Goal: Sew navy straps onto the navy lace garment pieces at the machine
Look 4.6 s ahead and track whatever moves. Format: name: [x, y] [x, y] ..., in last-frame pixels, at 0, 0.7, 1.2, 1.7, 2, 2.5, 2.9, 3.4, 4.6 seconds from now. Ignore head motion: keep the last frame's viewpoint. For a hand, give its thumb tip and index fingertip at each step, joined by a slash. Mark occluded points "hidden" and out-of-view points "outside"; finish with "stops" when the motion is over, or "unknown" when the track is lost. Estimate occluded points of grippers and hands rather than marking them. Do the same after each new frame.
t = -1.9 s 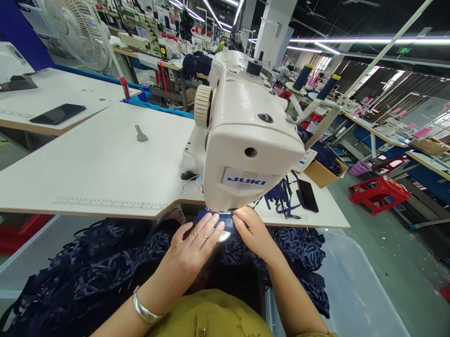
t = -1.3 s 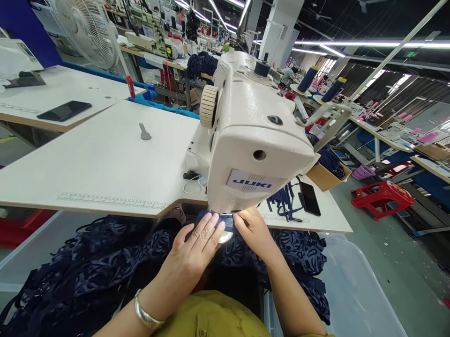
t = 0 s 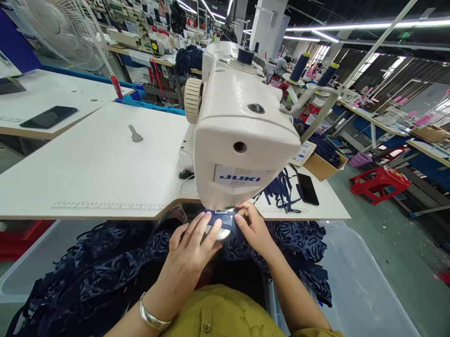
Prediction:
navy lace garment piece: [229, 236] [216, 243] [225, 252] [226, 249] [226, 247] [223, 245] [224, 246] [229, 246] [228, 245]
left hand: [219, 240]/[221, 222] [165, 228]/[169, 219] [207, 245]/[226, 229] [208, 242]/[221, 223] [208, 244]/[221, 225] [207, 247]/[215, 226] [209, 244]/[220, 224] [206, 250]/[228, 240] [204, 244]/[225, 235]
right hand: [237, 216]/[235, 210] [231, 222]/[229, 226] [234, 212]/[235, 211] [233, 209]/[234, 210] [233, 209]/[233, 210] [228, 212]/[232, 213] [230, 209]/[230, 213] [260, 196]/[256, 197] [242, 204]/[236, 205]

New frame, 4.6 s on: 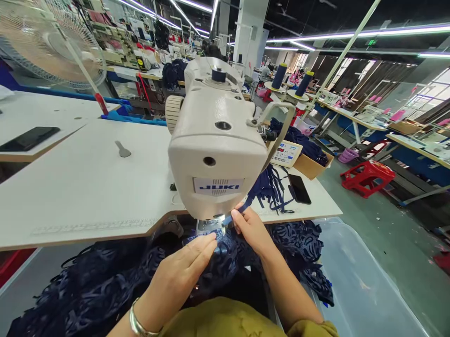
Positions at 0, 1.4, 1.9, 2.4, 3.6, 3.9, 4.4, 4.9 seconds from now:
navy lace garment piece: [221, 255] [225, 246] [229, 250] [229, 251] [229, 257] [229, 256] [228, 255] [225, 261]
navy strap: [240, 209] [226, 220] hidden hidden hidden hidden hidden hidden
left hand: [197, 256]/[218, 244] [212, 252]/[228, 240] [216, 250]/[224, 231] [217, 246]/[224, 227] [223, 247]/[223, 231] [223, 244]/[223, 227] [223, 243]/[223, 226] [221, 244]/[222, 230]
right hand: [233, 211]/[228, 212] [227, 215]/[229, 218] [222, 211]/[213, 215] [220, 208]/[210, 207] [220, 210]/[213, 213] [220, 208]/[213, 213] [219, 204]/[210, 198] [216, 208]/[211, 199]

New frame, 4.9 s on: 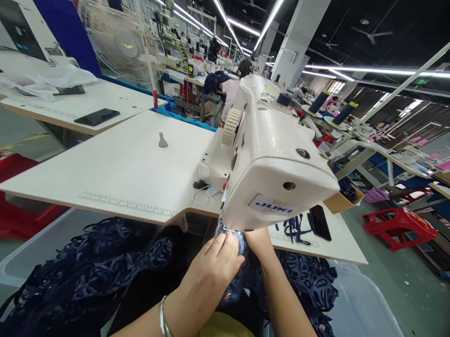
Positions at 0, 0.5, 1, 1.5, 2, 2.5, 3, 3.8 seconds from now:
navy lace garment piece: [239, 276] [220, 266] [189, 268] [228, 282] [226, 293] [229, 298] [228, 299] [227, 296]
navy strap: hidden hidden [278, 247] [232, 264] [228, 265] [234, 270] [242, 276] [259, 307]
left hand: [239, 256]/[241, 242] [193, 262]/[169, 277] [136, 233]/[137, 227] [219, 266]/[222, 262] [225, 266]/[223, 271] [226, 279]/[231, 284] [226, 286]/[224, 286] [228, 281]/[226, 285]
right hand: [238, 217]/[234, 206] [239, 216]/[235, 207] [340, 235]/[343, 243] [247, 262]/[243, 254] [232, 273]/[227, 266] [237, 268]/[233, 273] [238, 273]/[237, 259] [239, 278]/[242, 283]

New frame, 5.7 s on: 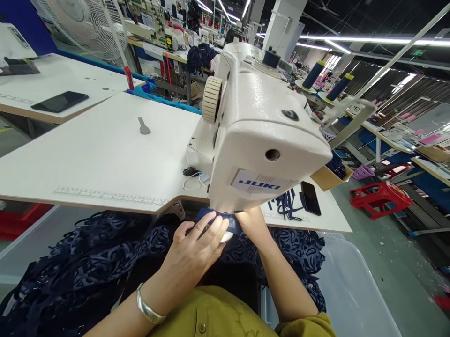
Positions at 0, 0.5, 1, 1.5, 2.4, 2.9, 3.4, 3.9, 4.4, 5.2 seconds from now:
navy lace garment piece: [232, 239] [235, 240] [235, 240] [236, 239] [234, 232] [231, 244] [249, 261] [230, 260] [221, 259] [226, 252]

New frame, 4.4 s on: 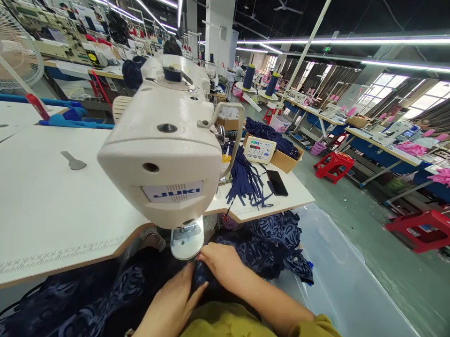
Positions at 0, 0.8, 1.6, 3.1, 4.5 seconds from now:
navy lace garment piece: [201, 275] [195, 268] [200, 259] stops
left hand: [197, 284]/[197, 269] [175, 266]/[198, 245] [175, 255]/[193, 233] [183, 255]/[195, 233] [174, 264]/[193, 239]
right hand: [197, 261]/[202, 264] [201, 244]/[193, 232] [205, 222]/[205, 222] [202, 220]/[204, 221] [202, 221]/[200, 221]

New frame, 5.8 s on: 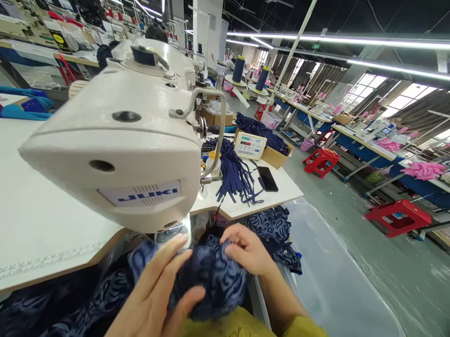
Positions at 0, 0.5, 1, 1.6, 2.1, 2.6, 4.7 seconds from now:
navy lace garment piece: [207, 276] [174, 284] [181, 277] [173, 280] [175, 279] [177, 274] [181, 269]
navy strap: hidden hidden [220, 200] [196, 217] [195, 218] [186, 228] hidden
left hand: [194, 285]/[193, 249] [161, 259]/[172, 242] [180, 264]/[183, 247] [173, 269]/[180, 250] [174, 262]/[184, 246] [174, 262]/[185, 245] [183, 258]/[185, 238]
right hand: [222, 249]/[218, 246] [228, 180]/[228, 179] [214, 205]/[217, 210] [186, 231]/[189, 227] [187, 229]/[190, 228] [188, 219]/[190, 217] unknown

